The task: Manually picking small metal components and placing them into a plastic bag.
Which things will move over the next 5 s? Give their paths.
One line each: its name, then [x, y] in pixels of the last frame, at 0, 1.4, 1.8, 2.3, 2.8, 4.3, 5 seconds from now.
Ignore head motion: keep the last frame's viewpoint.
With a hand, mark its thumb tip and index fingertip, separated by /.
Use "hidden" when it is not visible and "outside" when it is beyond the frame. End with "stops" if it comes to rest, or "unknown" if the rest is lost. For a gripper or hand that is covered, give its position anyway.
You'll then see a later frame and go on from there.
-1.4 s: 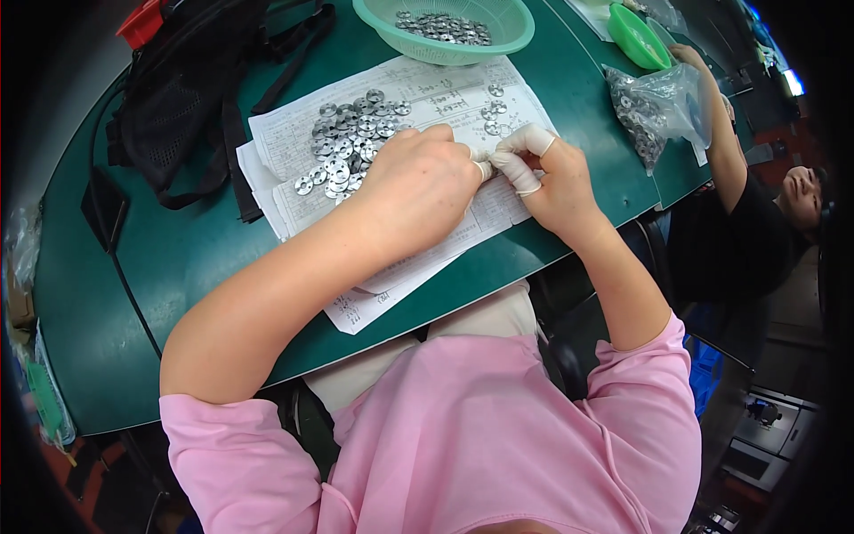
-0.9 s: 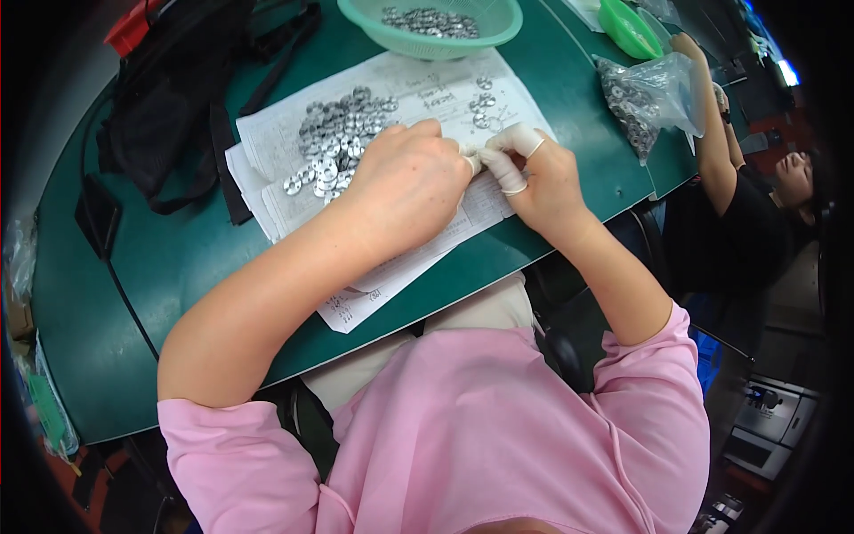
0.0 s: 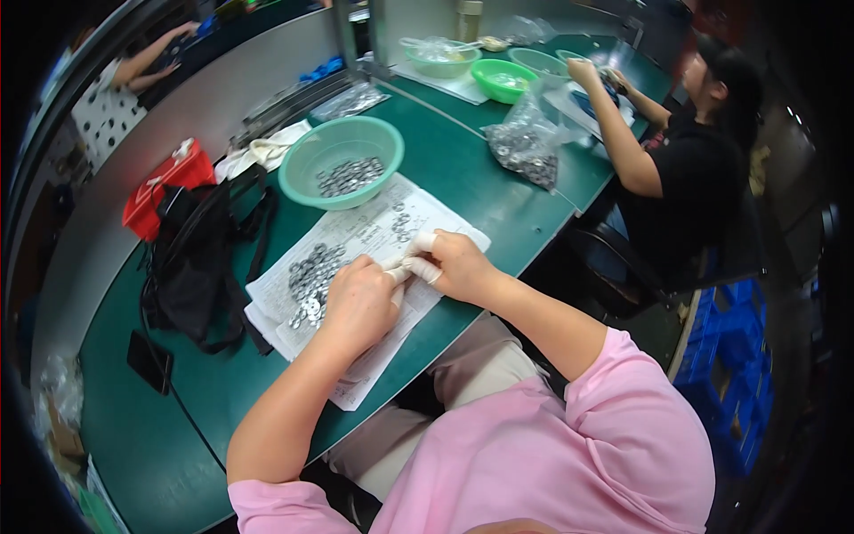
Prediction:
right hand: [408, 263]/[412, 256] [388, 268]/[391, 257] [387, 266]/[391, 255] [394, 269]/[395, 258] [401, 264]/[401, 254] [417, 258]/[425, 250] [412, 238]/[417, 234]

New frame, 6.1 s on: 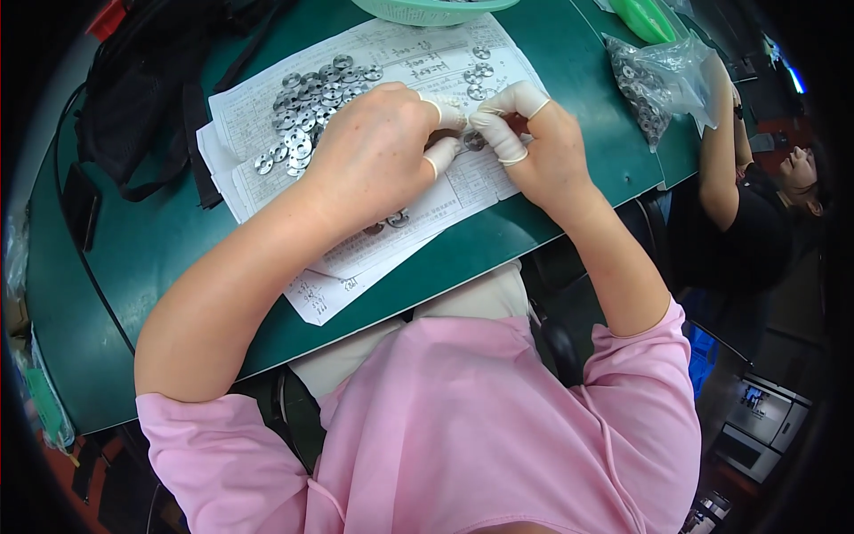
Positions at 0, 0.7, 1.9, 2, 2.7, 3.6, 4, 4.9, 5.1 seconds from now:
right hand: [476, 118]/[488, 116] [479, 117]/[495, 111] [469, 99]/[490, 97] [469, 99]/[490, 96] [481, 111]/[499, 110] [477, 114]/[496, 112] [492, 125]/[503, 125] [477, 126]/[496, 125] [485, 113]/[502, 118]

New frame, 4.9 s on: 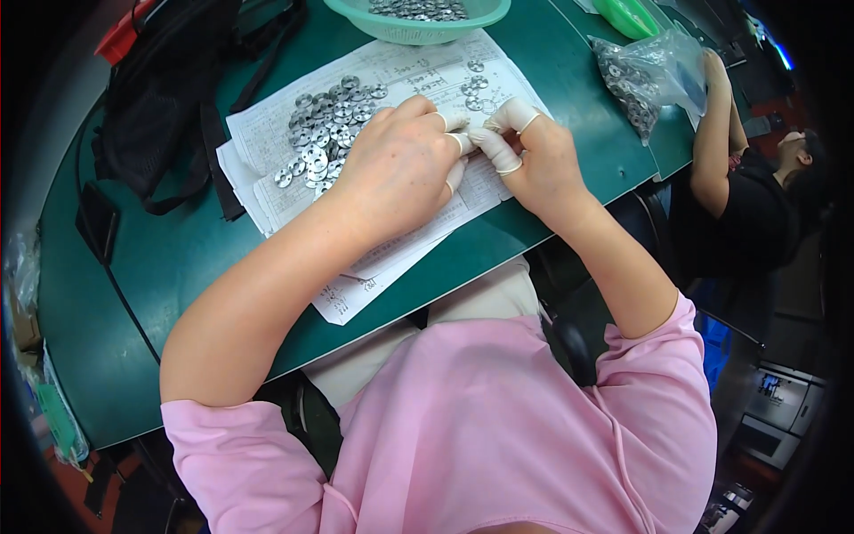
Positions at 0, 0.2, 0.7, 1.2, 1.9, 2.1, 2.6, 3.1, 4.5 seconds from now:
thin metal pin: hidden hidden [493, 129] [488, 117] [469, 143] [472, 143] hidden hidden hidden
left hand: [451, 161]/[461, 148] [456, 161]/[461, 148] [464, 153]/[469, 137] [440, 148]/[441, 136] [444, 151]/[448, 136] [446, 151]/[447, 138] [448, 152]/[448, 139] [448, 152]/[445, 136] [433, 141]/[449, 127]
right hand: [478, 135]/[495, 133] [484, 122]/[500, 126] [501, 104]/[505, 109] [498, 121]/[498, 104] [476, 124]/[477, 118] [477, 126]/[478, 120] [475, 129]/[481, 122] [470, 130]/[481, 125] [463, 144]/[470, 136]

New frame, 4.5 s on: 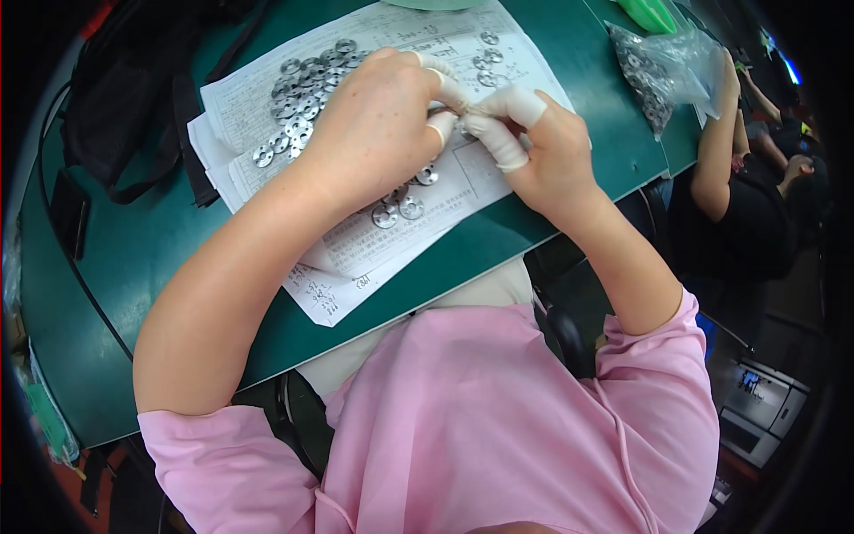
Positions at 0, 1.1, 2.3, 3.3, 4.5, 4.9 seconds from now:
small round metal disc: hidden [486, 134] [483, 134] hidden [549, 122] [483, 131]
thin metal pin: hidden [499, 128] hidden hidden [558, 117] hidden
left hand: [435, 116]/[453, 101] [452, 133]/[471, 119] [450, 135]/[471, 123] [463, 133]/[467, 118] [449, 118]/[452, 106] [454, 122]/[459, 110]
right hand: [469, 121]/[478, 112] [508, 111]/[506, 104] [494, 115]/[497, 104] [478, 127]/[487, 116] [583, 106]/[557, 101] [504, 123]/[498, 113]

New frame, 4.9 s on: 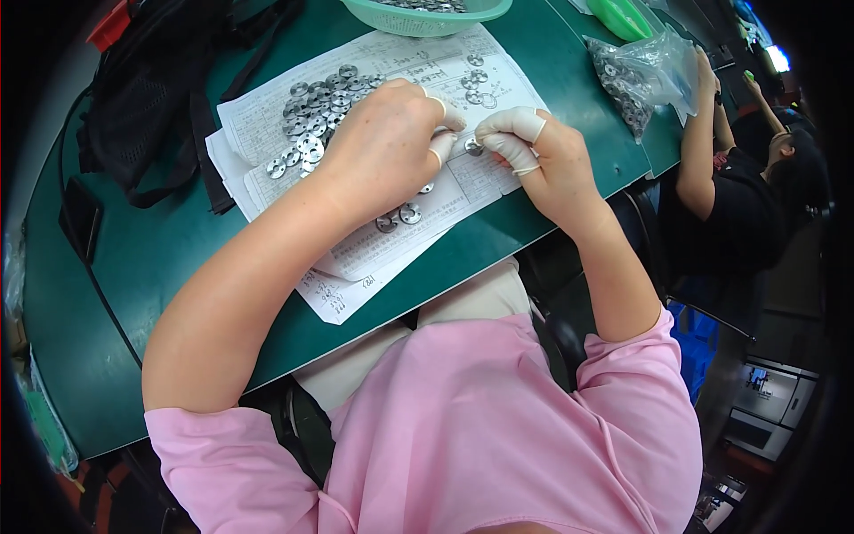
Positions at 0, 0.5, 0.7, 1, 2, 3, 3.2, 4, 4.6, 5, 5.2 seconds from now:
small round metal disc: [474, 146] hidden hidden hidden hidden [491, 135] [497, 137] [500, 133] [512, 148] hidden hidden
left hand: [447, 138]/[451, 127] [452, 154]/[461, 149] [453, 163]/[462, 158] [451, 174]/[451, 167] [448, 184]/[444, 178] [495, 135]/[492, 114] [499, 141]/[497, 118] [497, 131]/[497, 115] [486, 153]/[498, 133] [457, 163]/[478, 150] [462, 187]/[471, 176]
right hand: [491, 136]/[486, 128] [490, 137]/[489, 123] [494, 135]/[494, 123] [489, 139]/[490, 131] [485, 141]/[490, 133] [524, 107]/[494, 123] [530, 113]/[496, 133] [536, 115]/[498, 139] [530, 117]/[503, 130] [498, 143]/[496, 132] [498, 144]/[497, 132]

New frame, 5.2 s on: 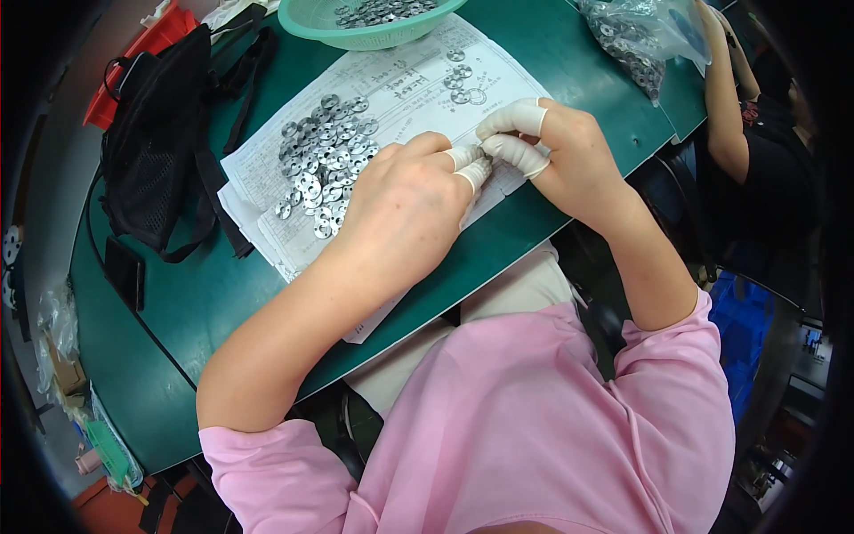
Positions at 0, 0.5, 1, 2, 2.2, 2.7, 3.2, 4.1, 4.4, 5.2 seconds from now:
left hand: [465, 195]/[474, 181] [469, 205]/[463, 203] [471, 207]/[473, 194] [487, 144]/[481, 109] [483, 145]/[478, 110] [468, 166]/[476, 121] [498, 217]/[504, 173] [488, 209]/[486, 158] [491, 200]/[483, 169] [489, 191]/[481, 172]
right hand: [496, 143]/[491, 131] [490, 141]/[501, 133] [494, 142]/[508, 137] [508, 103]/[472, 139] [514, 103]/[476, 140] [525, 103]/[513, 112] [503, 139]/[509, 131] [487, 143]/[493, 135] stops

